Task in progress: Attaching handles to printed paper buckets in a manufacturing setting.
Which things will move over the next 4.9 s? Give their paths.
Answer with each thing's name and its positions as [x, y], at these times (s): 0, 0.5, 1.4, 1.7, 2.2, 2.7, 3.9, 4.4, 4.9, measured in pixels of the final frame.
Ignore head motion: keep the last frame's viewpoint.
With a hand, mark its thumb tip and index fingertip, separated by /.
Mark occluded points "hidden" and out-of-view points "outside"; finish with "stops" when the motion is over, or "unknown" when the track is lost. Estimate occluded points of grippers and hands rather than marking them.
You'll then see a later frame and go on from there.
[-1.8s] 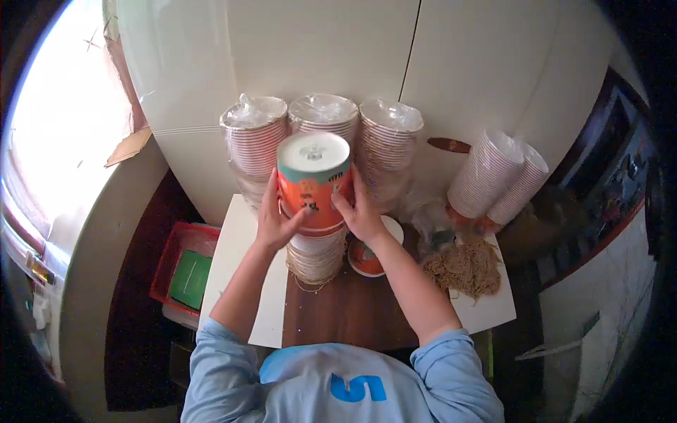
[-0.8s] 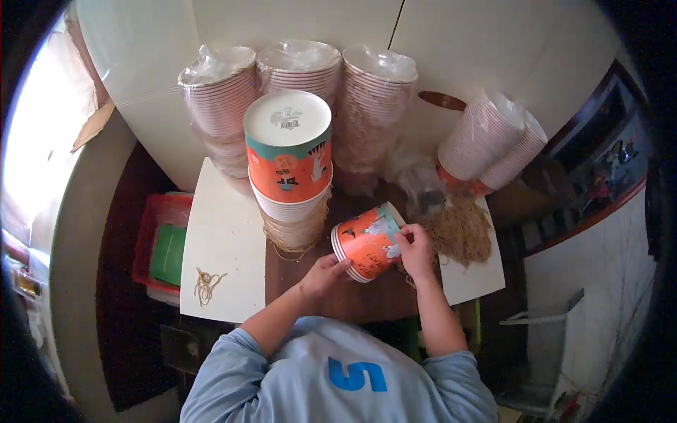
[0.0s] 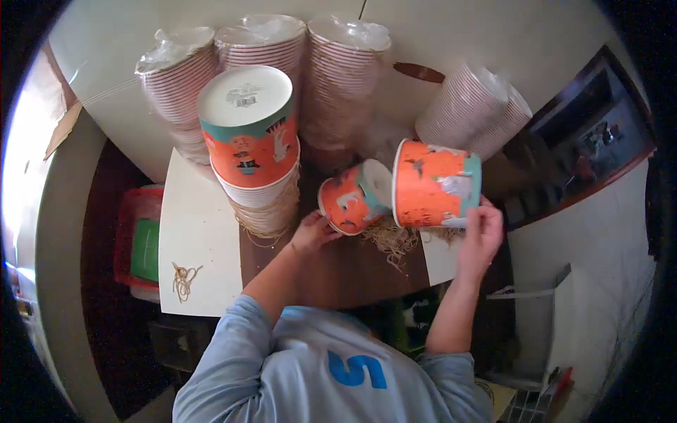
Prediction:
orange printed paper bucket: [436, 185] [335, 275] [319, 266] [320, 265] [323, 258] stops
piece of tan twine: hidden hidden [396, 263] [395, 266] [376, 264] [371, 261] [334, 284] [340, 286] [340, 284]
left hand: [329, 213]/[334, 213] [319, 210]/[325, 215] [288, 259]/[284, 241] [288, 265]/[285, 247] [375, 277]/[370, 268] [362, 269]/[363, 267] [325, 284]/[331, 288] [333, 288]/[335, 291] [331, 285]/[335, 287]
right hand: [469, 209]/[472, 210] [371, 257]/[359, 257] [398, 272]/[402, 266] [400, 272]/[402, 270] [382, 264]/[378, 262] [377, 261]/[378, 252] [340, 285]/[339, 277] [345, 289]/[346, 283] [347, 286]/[349, 282]

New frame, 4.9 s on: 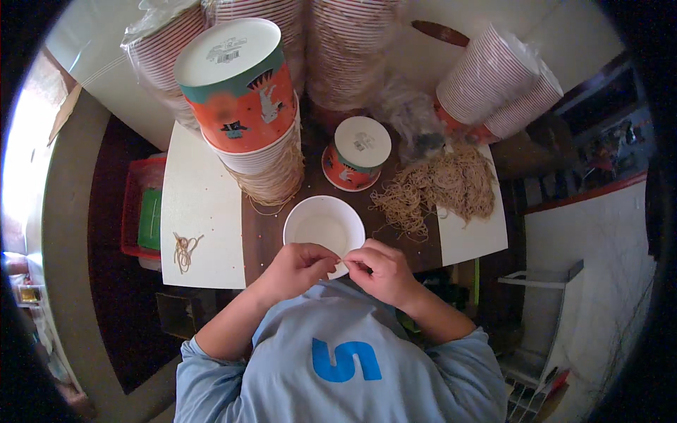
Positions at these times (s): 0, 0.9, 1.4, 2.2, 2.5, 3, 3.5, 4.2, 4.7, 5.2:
orange printed paper bucket: [324, 231] [324, 231] [322, 239] [342, 237] [343, 237] [348, 221] [347, 220] [348, 206] [344, 203] [324, 196]
piece of tan twine: [342, 261] [342, 266] [337, 225] [313, 221] [312, 221] [307, 224] [302, 238] [315, 242] [311, 240] [305, 237]
left hand: [332, 262]/[336, 263] [335, 271]/[337, 268] [312, 203]/[313, 189] [298, 228]/[301, 222] [299, 227]/[303, 221] [303, 227]/[305, 222] [287, 249]/[291, 252] [311, 262]/[311, 254] [305, 249]/[307, 239] [304, 245]/[307, 245]
right hand: [349, 265]/[351, 260] [348, 269]/[349, 264] [337, 227]/[337, 227] [315, 220]/[318, 222] [313, 219]/[316, 220] [313, 222]/[314, 222] [330, 274]/[329, 270] [317, 254]/[319, 252] [316, 253]/[322, 253] [312, 246]/[313, 241]

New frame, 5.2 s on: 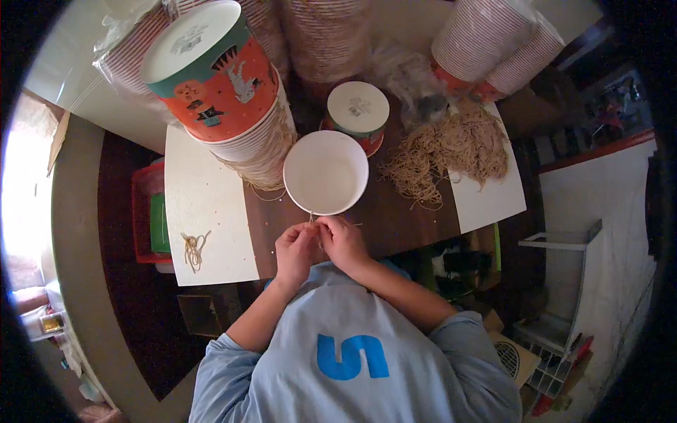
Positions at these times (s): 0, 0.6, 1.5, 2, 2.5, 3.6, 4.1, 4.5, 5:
orange printed paper bucket: [326, 172] [322, 180] [321, 180] [317, 182] [323, 176] [339, 202] stops
piece of tan twine: [312, 219] [314, 229] [315, 229] [315, 233] [319, 237] [306, 264] [319, 254] [347, 264] [335, 255]
left hand: [312, 227]/[315, 227] [310, 235]/[316, 241] [313, 241]/[311, 233] [299, 229]/[301, 230] [305, 249]/[311, 255] [280, 281]/[287, 281] [293, 265]/[311, 282] [311, 269]/[320, 262] [309, 270]/[317, 273]
right hand: [321, 227]/[321, 221] [318, 229]/[310, 231] [322, 230]/[315, 228] [328, 225]/[329, 220] [333, 239]/[334, 230] [378, 242]/[363, 206] [352, 251]/[352, 249] [356, 265]/[357, 264] [365, 243]/[367, 241]

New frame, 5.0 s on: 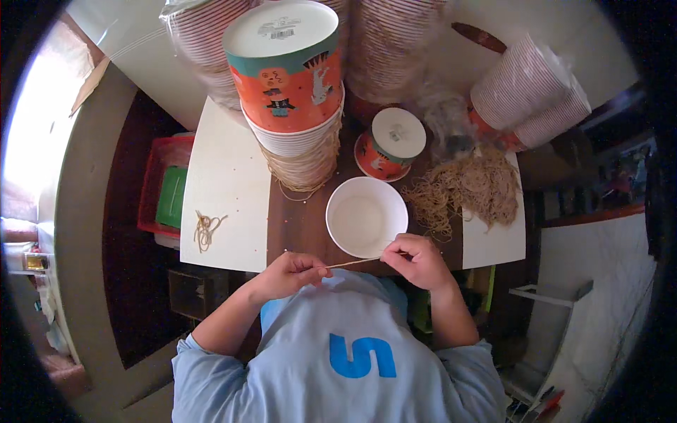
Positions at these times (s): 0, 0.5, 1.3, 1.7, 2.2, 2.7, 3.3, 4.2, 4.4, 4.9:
orange printed paper bucket: [366, 217] [366, 217] [366, 217] [366, 217] [366, 217] [366, 217] [371, 202] [362, 208] [362, 212] [356, 214]
piece of tan twine: [353, 263] [343, 248] [346, 249] [339, 210] [341, 197] [336, 194] [337, 241] [332, 238] [337, 244] [328, 255]
left hand: [325, 273]/[331, 277] [336, 250]/[341, 262] [339, 255]/[341, 257] [334, 216]/[335, 210] [320, 197]/[321, 189] [323, 197]/[327, 190] [328, 244]/[329, 243] [332, 249]/[335, 248] [329, 247]/[332, 247] [321, 254]/[320, 252]
right hand: [384, 257]/[386, 256] [342, 261]/[335, 239] [351, 249]/[352, 244] [342, 212]/[342, 211] [343, 199]/[345, 199] [339, 196]/[341, 196] [344, 246]/[349, 225] [349, 225]/[348, 222] [350, 246]/[351, 243] [336, 264]/[340, 262]

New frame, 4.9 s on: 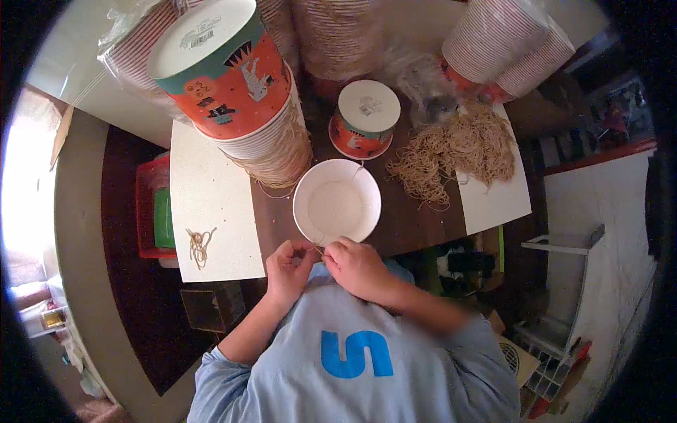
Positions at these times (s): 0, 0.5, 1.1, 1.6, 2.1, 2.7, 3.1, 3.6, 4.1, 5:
orange printed paper bucket: [336, 203] [343, 204] [319, 194] [315, 195] stops
right hand: [328, 257]/[333, 254] [336, 258]/[341, 257] [323, 248]/[318, 246] [326, 242]/[318, 242] [325, 243]/[318, 244] [329, 242]/[320, 241] [327, 245]/[319, 246] [325, 247]/[319, 248] [327, 245]/[321, 247] [324, 257]/[325, 248]

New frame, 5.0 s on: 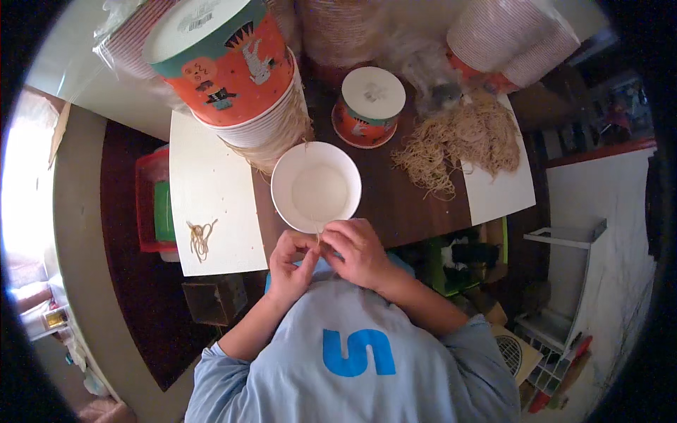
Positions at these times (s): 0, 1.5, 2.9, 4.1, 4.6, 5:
orange printed paper bucket: [316, 187] [190, 204] [218, 55] stops
short stack of orange paper buckets: [368, 108] [368, 108] [356, 121] [362, 109] stops
orange printed paper bucket: hidden hidden [369, 114] [389, 201] [332, 217] [339, 211]
left hand: [317, 249]/[315, 246] [162, 305]/[129, 191] [342, 162]/[346, 161] [335, 135]/[341, 142] [304, 187]/[309, 177] [308, 188]/[308, 175]
right hand: [327, 248]/[329, 238] [349, 184]/[310, 142] [387, 123]/[398, 114] [421, 170]/[410, 172] [414, 198]/[411, 191] [419, 198]/[421, 194]

